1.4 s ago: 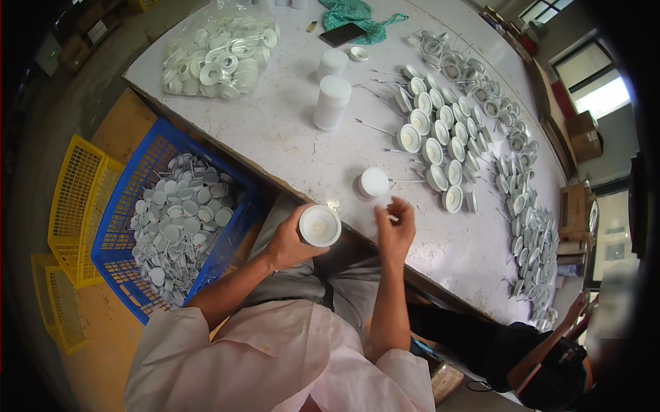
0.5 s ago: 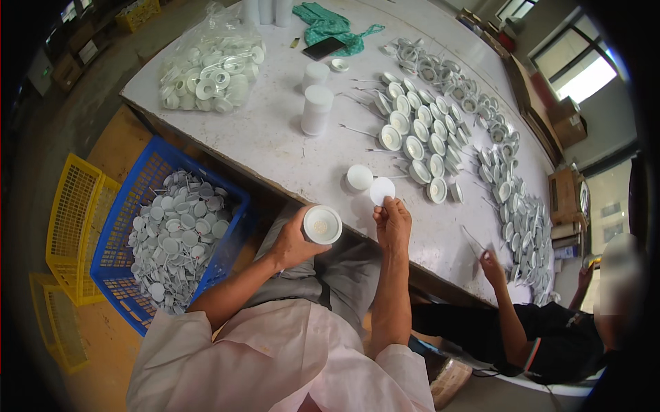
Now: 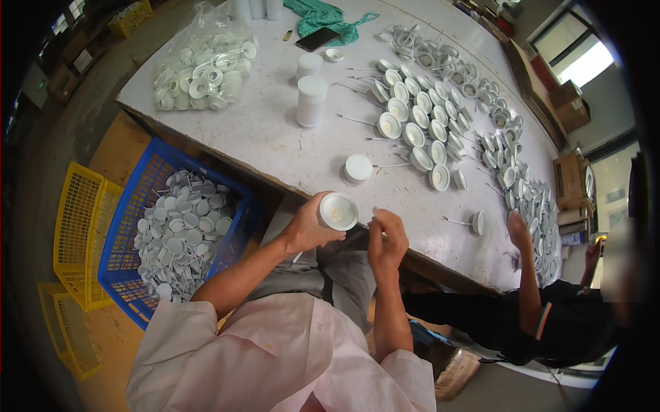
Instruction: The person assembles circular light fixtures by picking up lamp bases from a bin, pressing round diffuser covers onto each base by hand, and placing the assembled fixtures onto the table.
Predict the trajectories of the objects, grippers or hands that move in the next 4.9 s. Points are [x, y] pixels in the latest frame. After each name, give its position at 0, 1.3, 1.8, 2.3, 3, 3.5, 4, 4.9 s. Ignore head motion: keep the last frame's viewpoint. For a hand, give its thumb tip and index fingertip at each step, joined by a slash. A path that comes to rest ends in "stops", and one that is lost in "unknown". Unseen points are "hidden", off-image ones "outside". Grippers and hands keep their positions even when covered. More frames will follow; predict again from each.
white round lamp base: [338, 211] [336, 208] [209, 214] hidden hidden hidden hidden hidden
white diffuser disc: [375, 214] [337, 207] [208, 214] hidden hidden hidden hidden hidden
white round lamp base: [477, 222] [477, 222] [479, 224] [459, 203] [307, 183] [321, 190] [334, 190] [355, 192]
white diffuser disc: [358, 167] [358, 167] [358, 167] [358, 167] [358, 167] [362, 172] [380, 180] [353, 195]
left hand: [342, 237]/[337, 198] [334, 208]/[336, 191] [205, 209]/[205, 203] [181, 219]/[175, 209] [314, 220]/[313, 172] [326, 223]/[323, 179] [337, 224]/[335, 177] [357, 203]/[359, 182]
right hand: [376, 222]/[378, 211] [363, 235]/[366, 212] [470, 222]/[491, 227] [439, 208]/[475, 197] [342, 210]/[358, 173] [370, 170]/[376, 182] [388, 186]/[382, 191] [364, 226]/[359, 202]

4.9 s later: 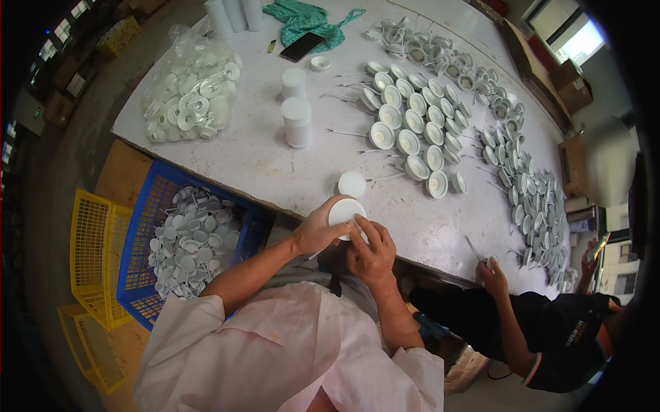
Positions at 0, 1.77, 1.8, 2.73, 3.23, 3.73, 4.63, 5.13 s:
white round lamp base: [346, 217] [261, 216] [257, 217] hidden hidden hidden hidden hidden
white diffuser disc: [346, 216] [264, 218] [260, 219] hidden hidden hidden hidden hidden
white round lamp base: hidden [483, 254] [482, 252] [428, 217] [431, 221] [391, 223] [349, 228] [326, 230]
white diffuser disc: [352, 183] [352, 183] [352, 183] [352, 183] [352, 183] [352, 183] [353, 184] [374, 190]
left hand: [350, 225]/[352, 201] [265, 227]/[261, 204] [264, 228]/[259, 205] [177, 247]/[174, 238] [155, 249]/[152, 241] [209, 243]/[207, 228] unknown
right hand: [360, 245]/[351, 224] [476, 250]/[494, 255] [475, 249]/[493, 254] [416, 230]/[448, 215] [414, 230]/[453, 215] [376, 239]/[407, 207] [358, 184]/[371, 188] [384, 194]/[380, 199]

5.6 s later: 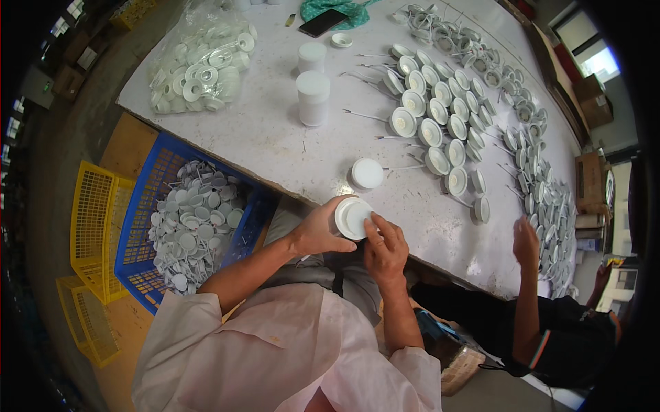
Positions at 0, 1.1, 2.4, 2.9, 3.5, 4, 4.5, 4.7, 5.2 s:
white round lamp base: [352, 218] [305, 221] hidden hidden hidden hidden hidden hidden hidden
white diffuser disc: [358, 217] [307, 219] hidden hidden hidden hidden hidden hidden hidden
white round lamp base: [482, 210] [482, 210] [333, 230] [331, 224] [329, 218] [352, 209] [366, 216] stops
white diffuser disc: [367, 172] [367, 172] [367, 172] [370, 173] [383, 177] [402, 201] [367, 218] [363, 218] [368, 220]
left hand: [354, 244]/[357, 199] [304, 224]/[303, 202] [325, 255]/[336, 208] unknown
right hand: [372, 239]/[367, 222] [371, 241]/[375, 224] [337, 253]/[345, 213] [378, 175]/[388, 183] [393, 176]/[390, 182] [404, 213]/[408, 200] [379, 244]/[375, 226] [368, 247]/[366, 229] [366, 244]/[365, 230]

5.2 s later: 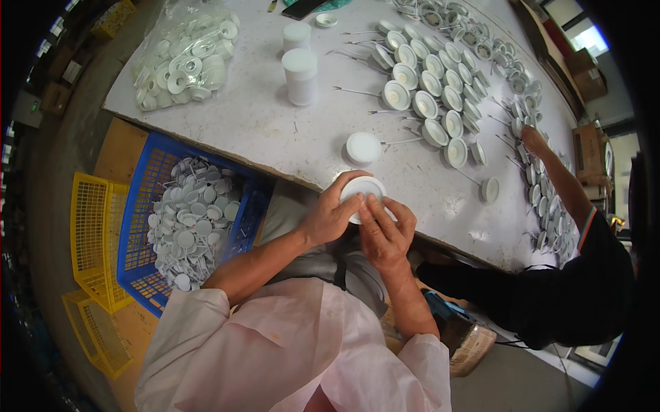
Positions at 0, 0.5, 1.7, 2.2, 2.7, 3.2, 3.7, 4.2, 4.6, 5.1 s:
white round lamp base: [363, 198] [211, 212] hidden hidden hidden hidden hidden hidden hidden hidden
white diffuser disc: [363, 197] [211, 212] hidden hidden hidden hidden hidden hidden hidden hidden
white round lamp base: [489, 191] [488, 190] [315, 203] [314, 203] [329, 195] [337, 194] [337, 196] [295, 199] [193, 221] hidden
white diffuser disc: [363, 147] [363, 147] [363, 147] [369, 150] [381, 171] [340, 198] [341, 200] [300, 202] [194, 222] hidden
left hand: [358, 197]/[364, 178] [215, 216]/[208, 201] [330, 234]/[325, 189] [326, 232]/[318, 190] [334, 223]/[328, 182] [345, 212]/[344, 180] [338, 209]/[342, 181] [306, 212]/[299, 187] [198, 225]/[186, 218] [186, 243]/[176, 239]
right hand: [364, 222]/[361, 207] [476, 189]/[502, 189] [359, 190]/[380, 159] [378, 150]/[382, 156] [389, 180]/[385, 173] [353, 225]/[345, 206] [346, 230]/[343, 208] [336, 229]/[339, 202] [346, 167]/[373, 129] [380, 175]/[410, 148]

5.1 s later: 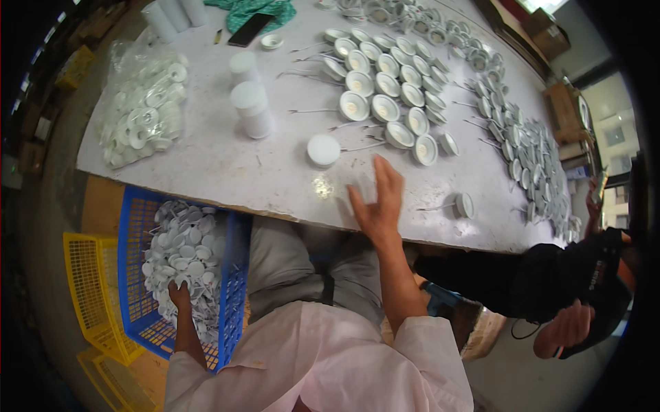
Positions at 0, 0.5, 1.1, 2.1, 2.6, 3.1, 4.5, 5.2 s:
white round lamp base: [464, 206] [453, 208] [280, 229] [284, 237] [287, 237] [301, 226] [327, 219] [317, 223]
white diffuser disc: [324, 149] [324, 149] [324, 149] [330, 148] [350, 151] [363, 178] [328, 217] [317, 221]
left hand: [185, 281]/[175, 279] [315, 260]/[316, 237] [309, 246]/[287, 209] [309, 253]/[291, 216] [310, 253]/[292, 216] [318, 243]/[302, 203] [332, 229]/[321, 194] [320, 226]/[313, 199]
right hand: [358, 189]/[384, 158] [437, 204]/[467, 195] [317, 213]/[329, 173] [343, 145]/[347, 137] [362, 150]/[363, 142] [367, 176]/[366, 165] [336, 214]/[338, 207] [324, 215]/[337, 218]

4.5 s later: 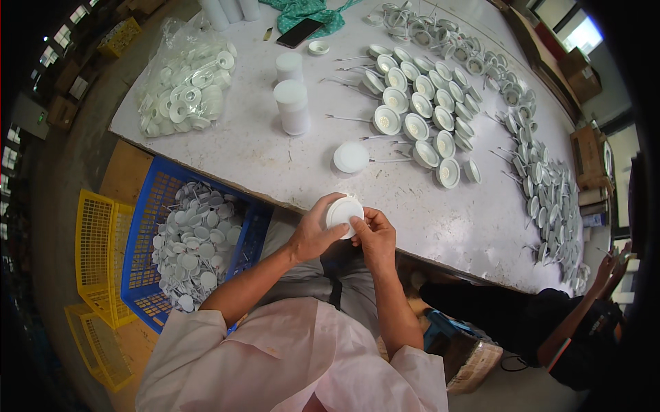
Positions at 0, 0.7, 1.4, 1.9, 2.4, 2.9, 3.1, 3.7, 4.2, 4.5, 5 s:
white round lamp base: [343, 216] [336, 218] [229, 233] hidden hidden hidden hidden hidden hidden hidden hidden
white diffuser disc: [344, 215] [336, 217] [229, 232] hidden hidden hidden hidden hidden hidden hidden hidden
white round lamp base: hidden hidden [488, 208] [488, 207] [377, 219] [300, 228] [300, 227] [309, 232] [338, 219] [350, 217] [357, 215]
white diffuser disc: [351, 157] [351, 157] [351, 157] [351, 157] [351, 157] [351, 157] [351, 158] [365, 165] [403, 182] [405, 200] [368, 216]
left hand: [346, 231]/[342, 197] [335, 227]/[333, 201] [230, 235]/[227, 221] [168, 256]/[160, 249] [338, 251]/[349, 205] [312, 254]/[309, 214] [314, 252]/[307, 214] [322, 256]/[315, 215] [339, 245]/[336, 204] [356, 242]/[349, 200] [357, 238]/[355, 194]
right hand: [352, 218]/[355, 213] [340, 217]/[352, 222] [415, 229]/[424, 223] [478, 207]/[499, 207] [374, 236]/[402, 200] [369, 177]/[382, 169] [362, 157]/[374, 167] [376, 167]/[377, 180] [404, 188]/[404, 191] [409, 205]/[403, 207] [376, 215]/[376, 217]

